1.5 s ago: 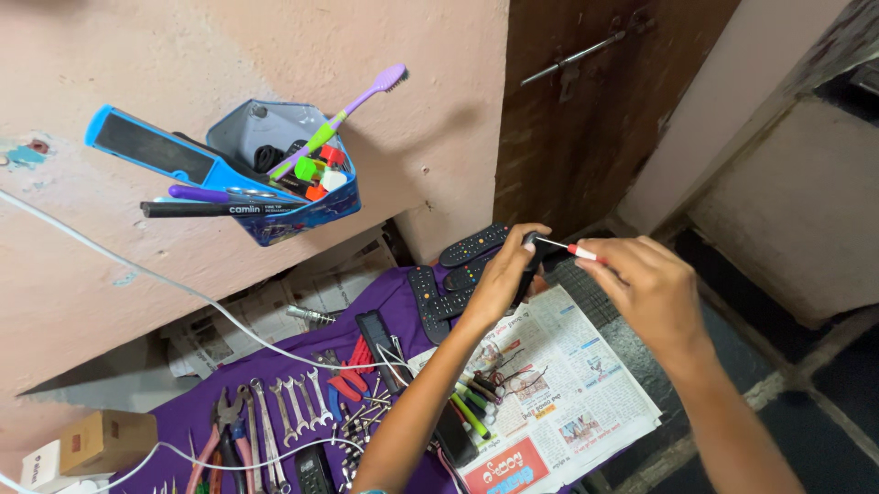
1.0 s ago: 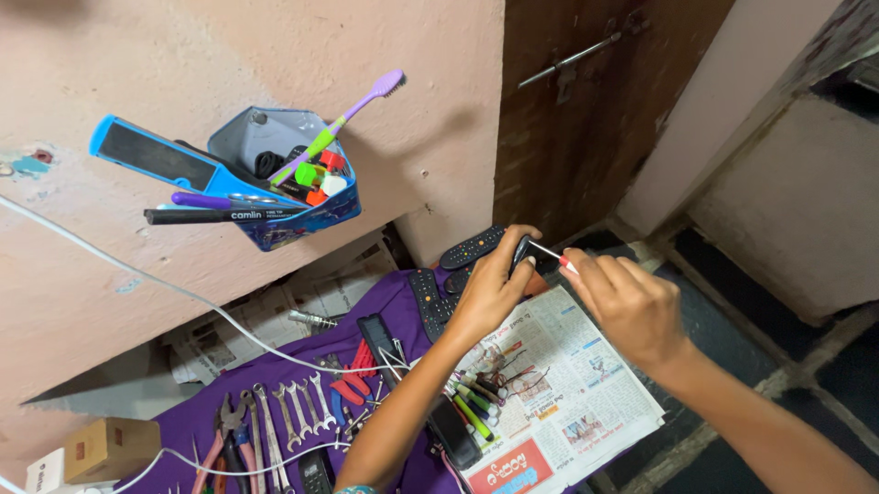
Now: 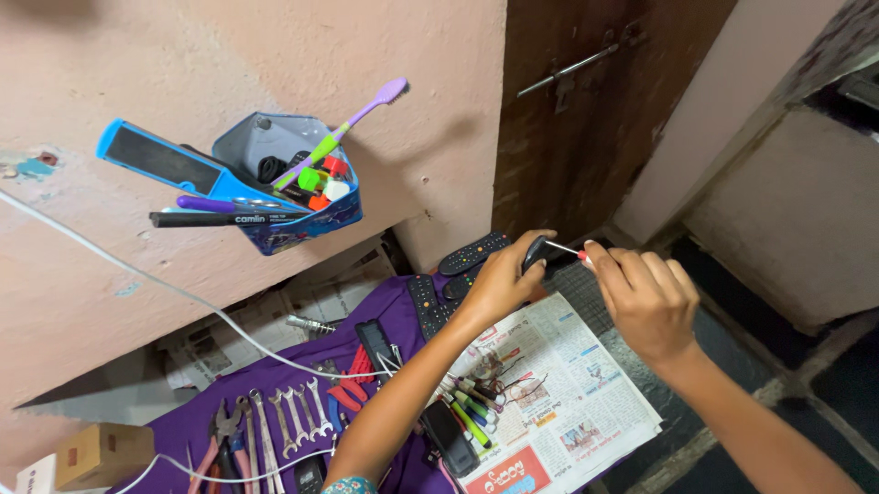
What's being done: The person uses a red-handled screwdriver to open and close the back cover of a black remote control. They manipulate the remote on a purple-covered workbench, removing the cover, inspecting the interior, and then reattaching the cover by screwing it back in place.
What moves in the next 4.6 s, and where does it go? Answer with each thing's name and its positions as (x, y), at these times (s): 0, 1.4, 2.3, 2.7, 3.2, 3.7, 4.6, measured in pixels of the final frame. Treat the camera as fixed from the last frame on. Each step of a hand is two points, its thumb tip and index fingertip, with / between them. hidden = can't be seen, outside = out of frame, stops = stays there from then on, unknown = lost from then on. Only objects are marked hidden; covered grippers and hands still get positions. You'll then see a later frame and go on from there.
red and white screwdriver: (585, 258) (595, 274) (576, 269) (565, 266) (593, 281) stops
small black phone-like remote: (532, 257) (551, 262) (539, 267) (537, 269) stops
left hand: (541, 264)/(550, 229) (555, 270)/(565, 240) (545, 275)/(552, 251) stops
right hand: (591, 259)/(595, 245) (597, 276)/(582, 281) (578, 282)/(574, 261) (577, 283)/(571, 261) (586, 287)/(582, 255) (585, 276)/(568, 280) (578, 280)/(572, 259)

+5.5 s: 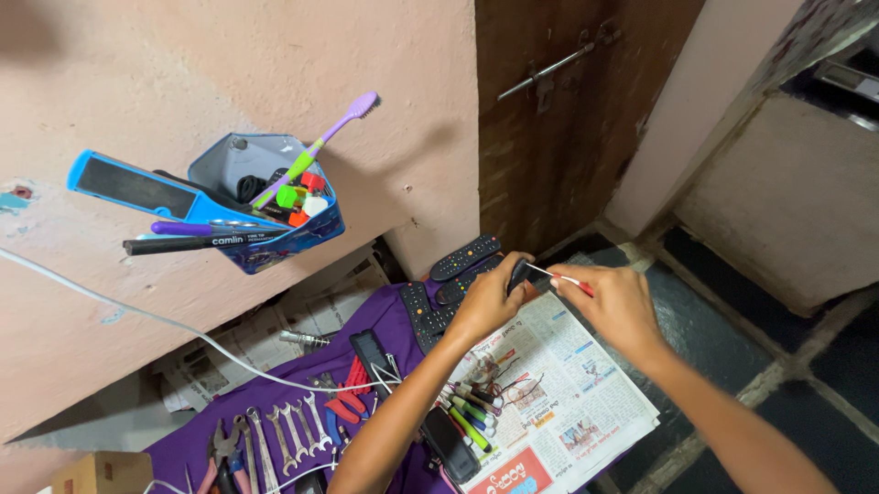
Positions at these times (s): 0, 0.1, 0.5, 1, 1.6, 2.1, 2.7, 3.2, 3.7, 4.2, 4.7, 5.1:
red and white screwdriver: (573, 283) (556, 280) (567, 285) (558, 283) (546, 282) (596, 275) (614, 274) (631, 276) (625, 305) (613, 314) (626, 318) (642, 315)
small black phone-like remote: (516, 279) (516, 280) (513, 279) (508, 279) (503, 283) (489, 296) (504, 307) (520, 315) (524, 322) (526, 330) stops
left hand: (522, 286)/(530, 256) (520, 289)/(529, 258) (515, 286)/(524, 257) (516, 287)/(520, 258) (511, 290)/(515, 260) (502, 279)/(509, 257) (520, 294)/(532, 273) (541, 304)/(554, 286) (544, 310)/(556, 300) (546, 322)/(560, 312) (543, 326)/(564, 312) (544, 332)/(567, 313)
right hand: (558, 283)/(555, 267) (563, 283)/(551, 275) (548, 297)/(553, 279) (548, 285)/(552, 271) (545, 282)/(538, 279) (584, 277)/(595, 265) (607, 280)/(617, 268) (632, 277)/(639, 272) (626, 307)/(643, 299) (611, 314)/(630, 304) (629, 324)/(651, 318) (649, 321)/(662, 317)

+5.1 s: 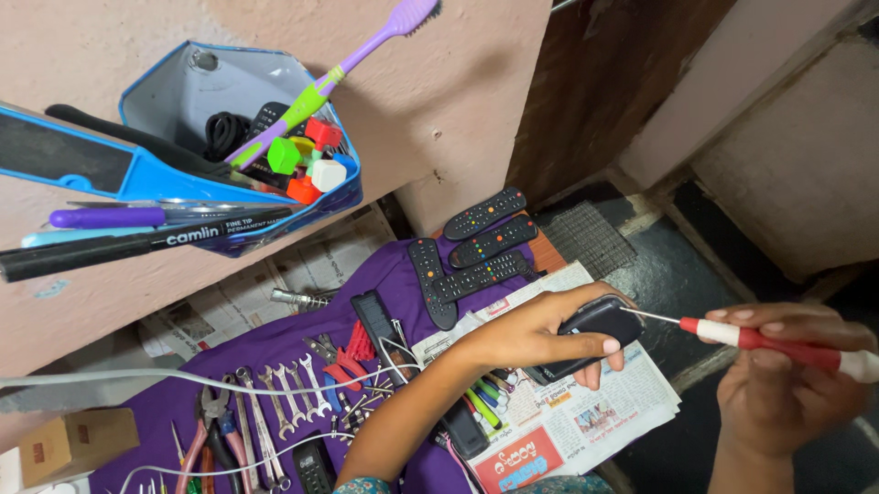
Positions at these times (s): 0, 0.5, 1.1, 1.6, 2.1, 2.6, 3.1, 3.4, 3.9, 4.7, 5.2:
red and white screwdriver: (744, 338) (747, 331) (728, 307) (721, 292) (716, 290) (715, 293) (716, 298) (719, 301) (740, 323) (746, 333) (737, 338)
small black phone-like remote: (584, 338) (584, 339) (574, 324) (567, 316) (566, 316) (565, 317) (565, 322) (563, 325) (554, 320) stops
left hand: (615, 345)/(639, 318) (613, 342)/(633, 326) (598, 302)/(622, 295) (589, 293)/(620, 276) (587, 292)/(617, 279) (589, 297)/(616, 283) (585, 298)/(618, 289) (582, 298)/(615, 293) (566, 293)/(608, 289) stops
right hand: (761, 352)/(768, 341) (762, 340)/(767, 337) (753, 312)/(742, 292) (746, 297)/(732, 281) (741, 293)/(724, 280) (741, 297)/(724, 281) (739, 299)/(727, 287) (743, 304)/(729, 294) (767, 325)/(761, 309) (772, 333)/(766, 312) (760, 345)/(757, 312)

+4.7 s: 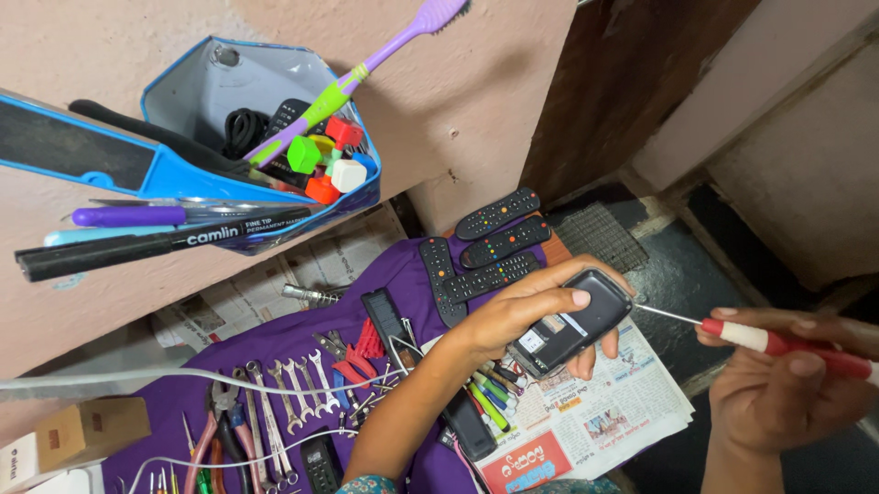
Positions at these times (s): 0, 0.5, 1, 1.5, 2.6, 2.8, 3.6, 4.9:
red and white screwdriver: (769, 342) (760, 347) (759, 343) (762, 307) hidden hidden (734, 277) (679, 323)
small black phone-like remote: (569, 322) (568, 323) (569, 323) (571, 327) (585, 305) (585, 307) (571, 310) (551, 317)
left hand: (583, 297)/(622, 295) (581, 293)/(620, 291) (584, 294)/(620, 291) (588, 298)/(623, 295) (627, 315)/(626, 277) (627, 316)/(627, 278) (604, 309)/(614, 272) (576, 313)/(589, 285)
right hand: (797, 343)/(791, 320) (786, 355)/(782, 321) (783, 354)/(767, 326) (790, 301)/(758, 304) (639, 274)/(609, 279) (638, 275)/(610, 281) (761, 272)/(734, 284) (666, 323)/(719, 315)

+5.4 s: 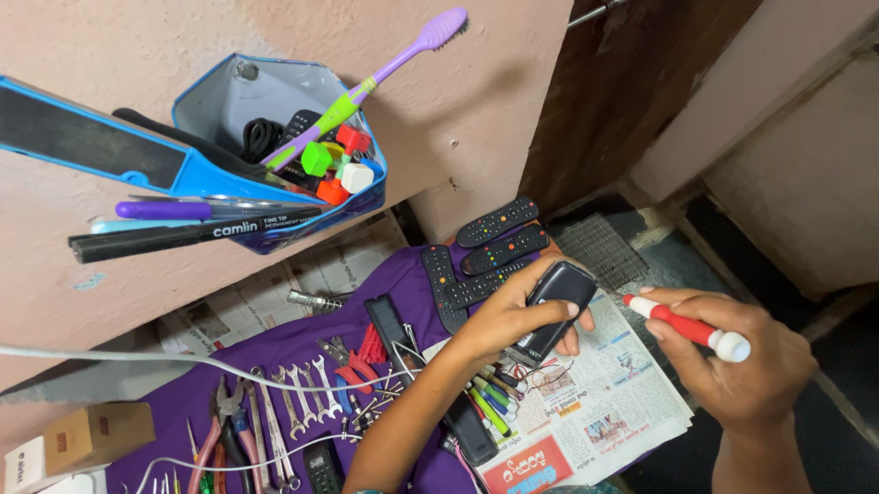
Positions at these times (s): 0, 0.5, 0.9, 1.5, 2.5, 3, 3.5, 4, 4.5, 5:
red and white screwdriver: (661, 313) (645, 299) (644, 293) (637, 284) (649, 259) (646, 267) (634, 274) (658, 227) (693, 233) (667, 272)
small black phone-like remote: (549, 313) (549, 306) (546, 304) (547, 303) (553, 303) (553, 309) (549, 310) (583, 321) (550, 298) (555, 298)
left hand: (573, 309)/(588, 282) (570, 300)/(579, 279) (566, 298)/(575, 274) (568, 297)/(577, 268) (573, 293)/(577, 272) (573, 299)/(577, 274) (570, 297)/(574, 271) (603, 320)/(606, 291) (572, 288)/(578, 263) (574, 293)/(588, 262)
right hand: (647, 315)/(692, 303) (630, 308)/(658, 285) (643, 312)/(646, 282) (629, 294)/(648, 273) (635, 257)/(665, 240) (639, 274)/(659, 241) (614, 282)/(661, 258) (639, 233)/(661, 237) (670, 232)/(683, 210) (649, 271)/(650, 255)

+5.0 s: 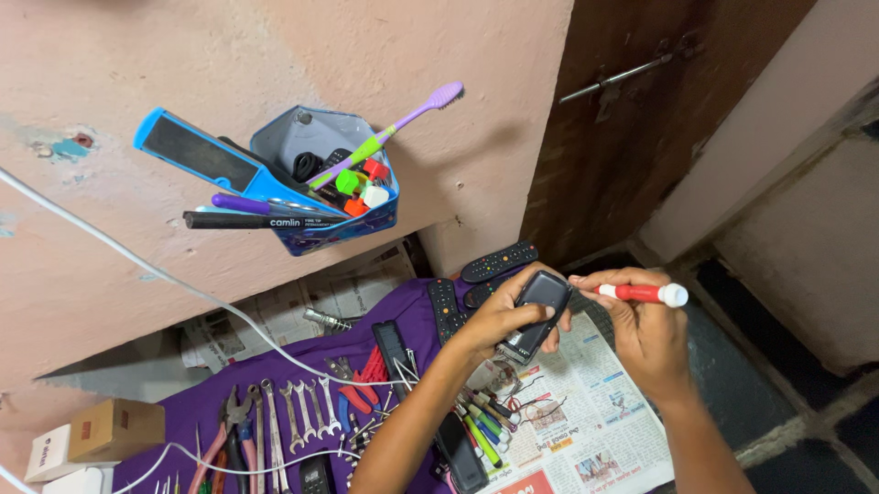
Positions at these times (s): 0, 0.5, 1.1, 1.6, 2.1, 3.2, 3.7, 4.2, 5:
red and white screwdriver: (621, 292) (617, 294) (603, 295) (597, 290) (598, 276) (594, 285) (584, 326) (585, 342) (583, 338)
small black phone-like remote: (534, 317) (536, 317) (532, 319) (530, 318) (532, 312) (529, 319) (539, 353) (552, 377) (573, 367)
left hand: (550, 313)/(563, 288) (555, 312)/(565, 289) (553, 311)/(560, 291) (551, 312)/(559, 290) (549, 306)/(552, 285) (547, 311)/(548, 288) (552, 335)/(553, 328) (555, 357)/(551, 361) (577, 363)/(557, 339)
right hand: (605, 290)/(608, 279) (599, 293)/(605, 284) (600, 296)/(589, 286) (582, 291)/(585, 283) (580, 274)/(587, 271) (574, 282)/(573, 283) (576, 328)/(576, 323) (581, 347)/(578, 346) (579, 344)/(577, 345)

